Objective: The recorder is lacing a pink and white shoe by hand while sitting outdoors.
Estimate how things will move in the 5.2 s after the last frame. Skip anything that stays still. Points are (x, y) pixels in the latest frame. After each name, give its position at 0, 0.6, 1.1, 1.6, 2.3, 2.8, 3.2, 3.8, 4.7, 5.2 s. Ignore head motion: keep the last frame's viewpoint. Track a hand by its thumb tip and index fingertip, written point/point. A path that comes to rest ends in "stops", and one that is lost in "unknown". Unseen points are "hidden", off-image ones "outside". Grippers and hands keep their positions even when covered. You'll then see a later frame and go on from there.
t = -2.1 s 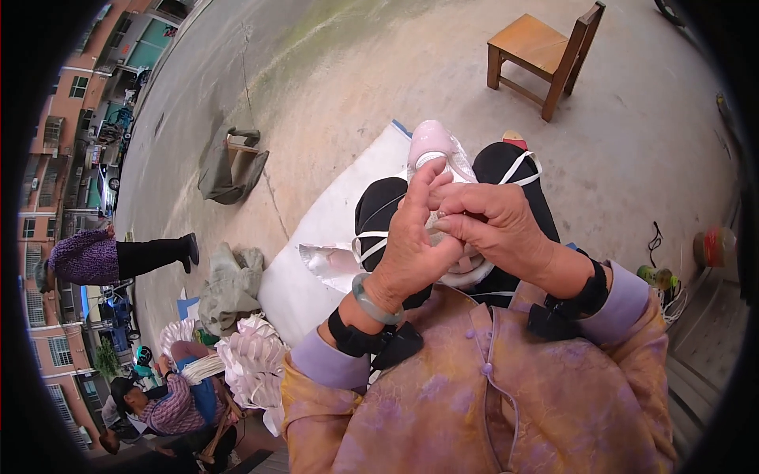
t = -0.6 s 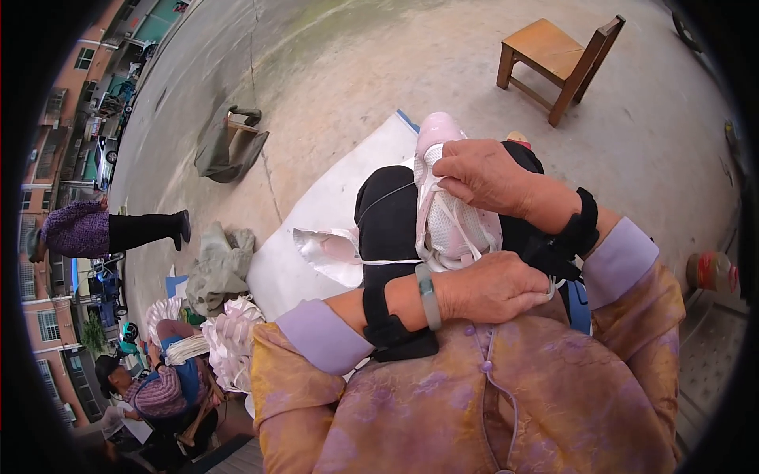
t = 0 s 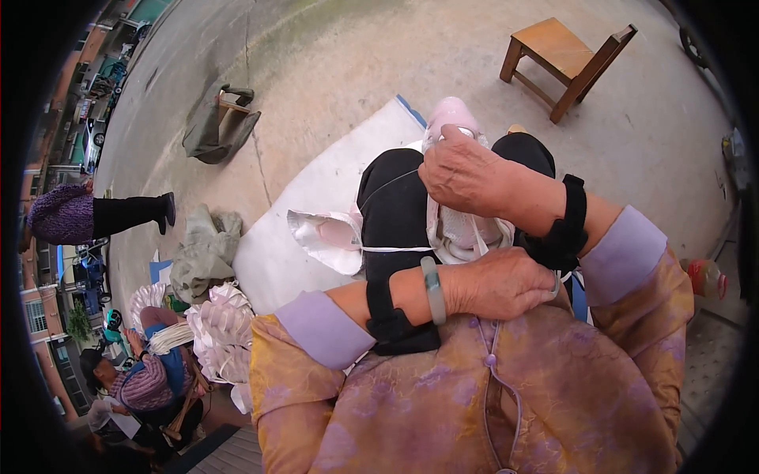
pink and white shoe: (463, 219) (465, 190) (463, 191) (469, 187) (458, 185) (465, 187) (463, 184) (474, 180) stops
white shoelace: (477, 233) (486, 212) (492, 218) (488, 211) (483, 203) (492, 204) (488, 207) (477, 188) (473, 187) (421, 192)
left hand: (544, 296)/(533, 296) (577, 276)/(561, 278) (560, 310)/(560, 302) (552, 317)/(552, 307) (558, 328)/(557, 315) (560, 330)/(565, 317) (574, 342)/(580, 330) (364, 314)/(374, 309) (432, 215)/(438, 197) (272, 235)/(275, 231)
right hand: (445, 182)/(451, 180) (459, 161)/(452, 158) (477, 159)/(461, 156) (517, 199)/(515, 196) (522, 196)/(516, 191) (523, 224)/(508, 219) (485, 225)/(471, 212) (562, 244)/(575, 250) (538, 205)/(529, 191) unknown

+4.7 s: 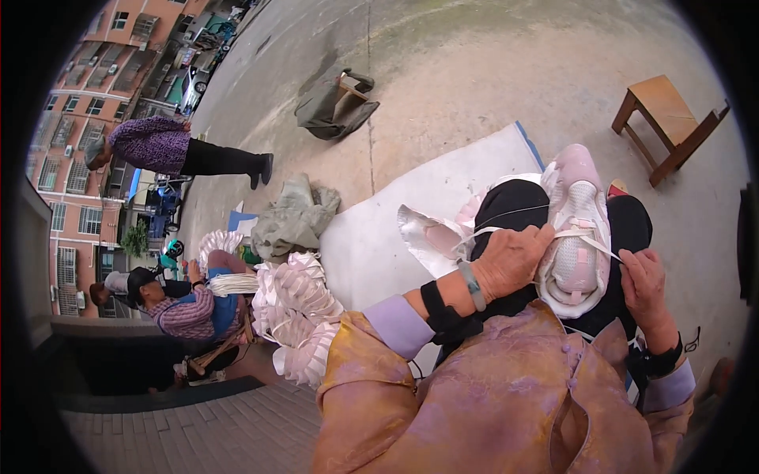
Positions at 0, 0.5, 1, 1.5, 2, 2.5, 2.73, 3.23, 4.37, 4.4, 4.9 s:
white shoelace: (579, 235) (535, 227) (424, 179) (567, 228) (586, 225) (585, 225) (580, 225) stops
left hand: (538, 250)/(548, 236) (384, 225)/(387, 222) (261, 176)/(263, 178) (463, 246)/(453, 262) (576, 253)/(583, 237) (577, 258)/(583, 236) (560, 244)/(560, 244) (527, 204)/(530, 215) (552, 220)/(550, 216) (550, 220)/(548, 215) (558, 219)/(550, 208)

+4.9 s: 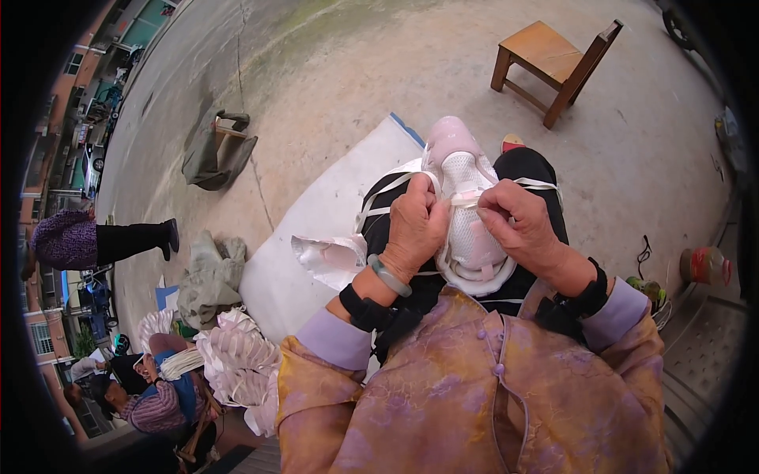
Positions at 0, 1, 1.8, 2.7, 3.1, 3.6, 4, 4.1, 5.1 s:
pink and white shoe: (466, 206) (457, 184) (457, 203) (453, 209) (453, 209) (450, 209) (447, 206) stops
white shoelace: (465, 199) (449, 202) (462, 208) (465, 203) (466, 203) (467, 207) (469, 205) (463, 205) (459, 204)
left hand: (445, 200)/(433, 193) (443, 227)/(444, 205) (435, 227)/(422, 194) (421, 183)/(427, 196) (430, 172)/(438, 205) (447, 197)/(444, 199) (446, 233)/(434, 216) (439, 248)/(423, 238) (441, 246)/(429, 252)
right hand: (484, 212)/(487, 206) (452, 221)/(457, 216) (578, 235)/(581, 238) (518, 245)/(515, 221) (518, 240)/(519, 233) (559, 255)/(563, 243) (487, 258)/(500, 212) (487, 256)/(499, 215) (476, 252)/(452, 228)

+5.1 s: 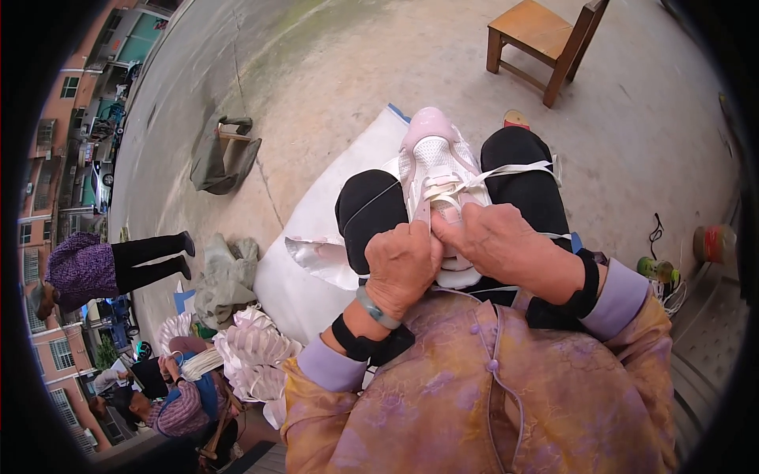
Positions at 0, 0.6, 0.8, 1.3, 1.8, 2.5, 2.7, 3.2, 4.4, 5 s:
pink and white shoe: (441, 193) (449, 192) (454, 196) (460, 199) (458, 185) (460, 182) (463, 188) (457, 197) (460, 192) (466, 190)
white shoelace: (446, 190) (455, 190) (459, 190) (466, 192) (474, 187) (479, 183) (474, 185) (434, 201) (459, 191) (478, 181)
left hand: (432, 233)/(420, 240) (438, 235)/(432, 234) (438, 234)/(433, 235) (447, 215)/(445, 208) (467, 203)/(465, 201) (468, 201)/(469, 193) (459, 206)/(459, 202) (267, 284)/(264, 285) (391, 214)/(390, 198) (457, 199)/(445, 185)
right hand: (467, 238)/(439, 214) (473, 237)/(451, 213) (485, 247)/(471, 209) (475, 238)/(489, 176) (478, 239)/(489, 187) (484, 229)/(488, 195) (488, 228)/(493, 182) (487, 234)/(490, 178) (507, 187)/(505, 167) (523, 159)/(517, 155)

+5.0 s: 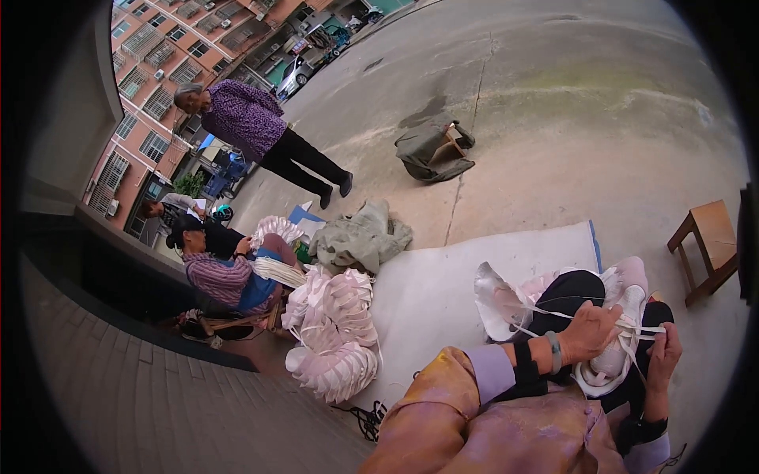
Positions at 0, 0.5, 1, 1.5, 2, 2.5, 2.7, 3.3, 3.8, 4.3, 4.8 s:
pink and white shoe: (619, 329) (615, 333) (625, 367) (615, 331) (621, 330) (612, 332) stops
white shoelace: (630, 328) (615, 332) (618, 331) (620, 330) (626, 329) (614, 329) stops
left hand: (615, 331)/(614, 316) (546, 315)/(560, 303) unknown
right hand: (660, 333)/(658, 328) (644, 345)/(643, 343) (650, 339)/(644, 341) (648, 342)/(644, 346) (651, 345)/(647, 348) (646, 345)/(642, 348) (645, 344)/(642, 347) (645, 343)/(642, 346) (639, 353)/(646, 340) (621, 370)/(640, 346) (614, 364)/(631, 345)

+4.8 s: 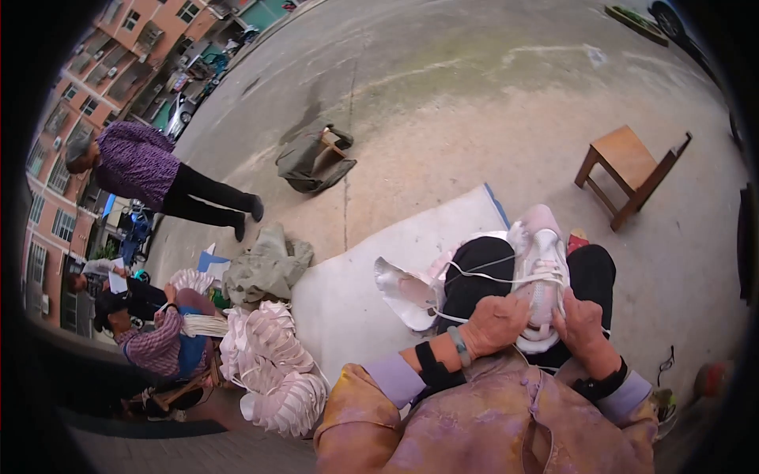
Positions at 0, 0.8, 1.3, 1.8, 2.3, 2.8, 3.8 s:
left hand: (525, 315)/(520, 313) (515, 292)/(528, 274) (517, 314)/(522, 311) (518, 296)/(529, 287) (540, 274)/(537, 269) (531, 287)/(533, 277) (486, 293)/(490, 293)
right hand: (554, 313)/(566, 290) (575, 309)/(577, 299) (561, 302)/(563, 278) (558, 302)/(561, 275) (560, 303)/(558, 274) (559, 303)/(556, 272) (585, 311)/(586, 301)

